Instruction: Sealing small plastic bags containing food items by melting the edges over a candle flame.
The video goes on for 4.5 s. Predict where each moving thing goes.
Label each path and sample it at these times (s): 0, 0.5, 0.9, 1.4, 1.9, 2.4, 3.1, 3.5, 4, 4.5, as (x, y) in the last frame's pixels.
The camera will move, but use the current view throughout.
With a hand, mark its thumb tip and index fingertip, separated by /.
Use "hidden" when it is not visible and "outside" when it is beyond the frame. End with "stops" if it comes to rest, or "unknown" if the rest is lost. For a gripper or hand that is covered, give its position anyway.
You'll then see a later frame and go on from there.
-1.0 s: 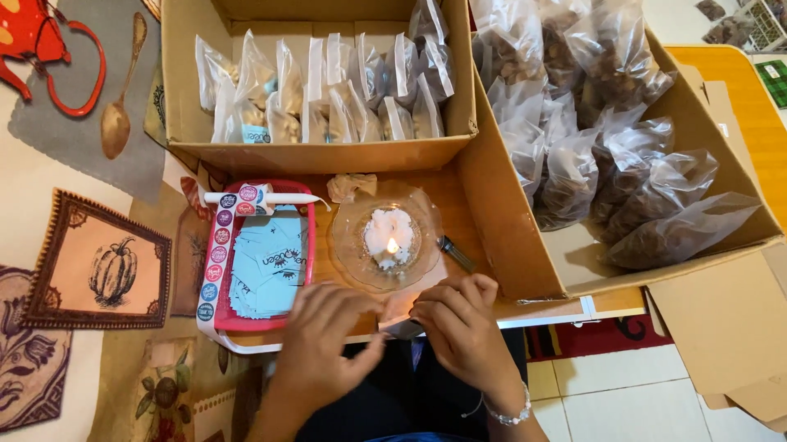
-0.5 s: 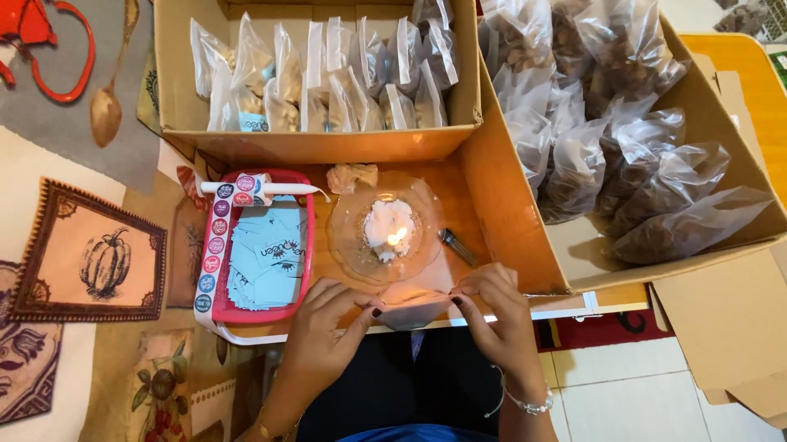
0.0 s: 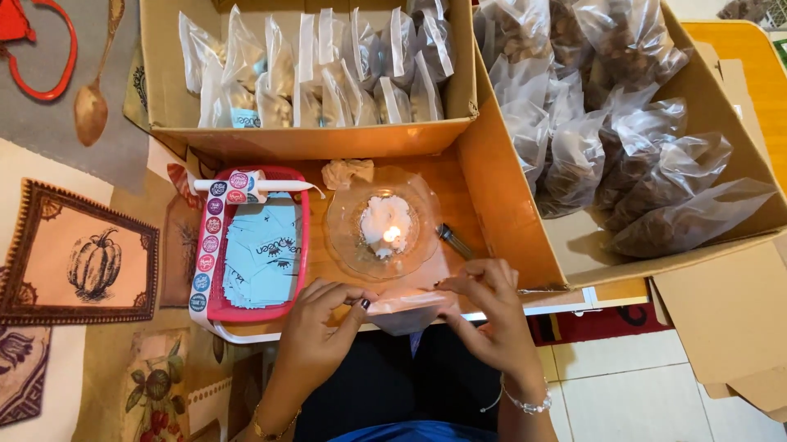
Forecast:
small clear plastic bag of food: (405, 312) (401, 311) (397, 312) (409, 310) (407, 308) (409, 311) (415, 318) (420, 310) (409, 314) (411, 315)
left hand: (364, 304)/(373, 301) (369, 314)/(375, 300) (363, 310)/(368, 303) (402, 306)/(397, 291) (397, 302)/(398, 294) (404, 304)/(403, 295) (413, 313)/(409, 322) (407, 312)/(408, 325) (401, 312)/(402, 324) (393, 318)/(394, 331)
right hand: (438, 308)/(440, 286) (429, 303)/(423, 296) (428, 309)/(428, 291) (425, 303)/(429, 293) (432, 297)/(432, 285) (417, 303)/(416, 295) (424, 306)/(429, 303) (440, 288)/(443, 287) (414, 311)/(417, 303) (435, 302)/(431, 289)

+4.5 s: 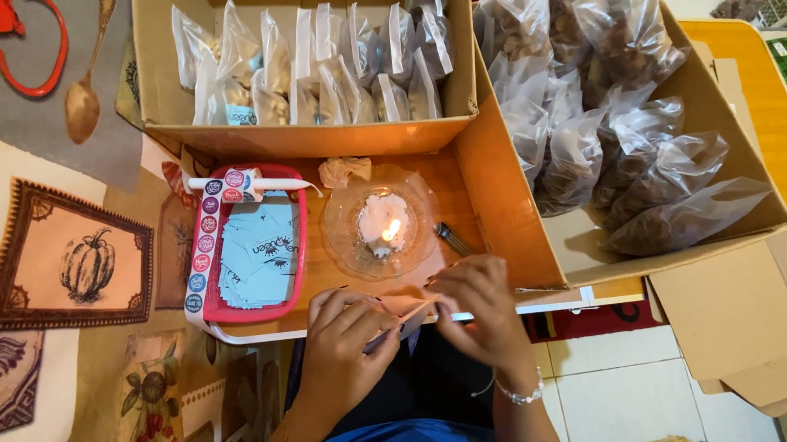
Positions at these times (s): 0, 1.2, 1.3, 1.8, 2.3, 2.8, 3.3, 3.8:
left hand: (392, 316)/(394, 329) (406, 312)/(400, 317) (406, 309)/(403, 307) (412, 308)/(402, 294) (400, 300)/(401, 304) (384, 304)/(387, 307) (381, 309)/(383, 294) (396, 304)/(403, 298)
right hand: (434, 300)/(431, 287) (409, 325)/(409, 305) (418, 308)/(415, 302) (425, 299)/(422, 291) (421, 306)/(425, 301) (424, 311)/(422, 307) (429, 302)/(429, 297) (420, 301)/(418, 295)

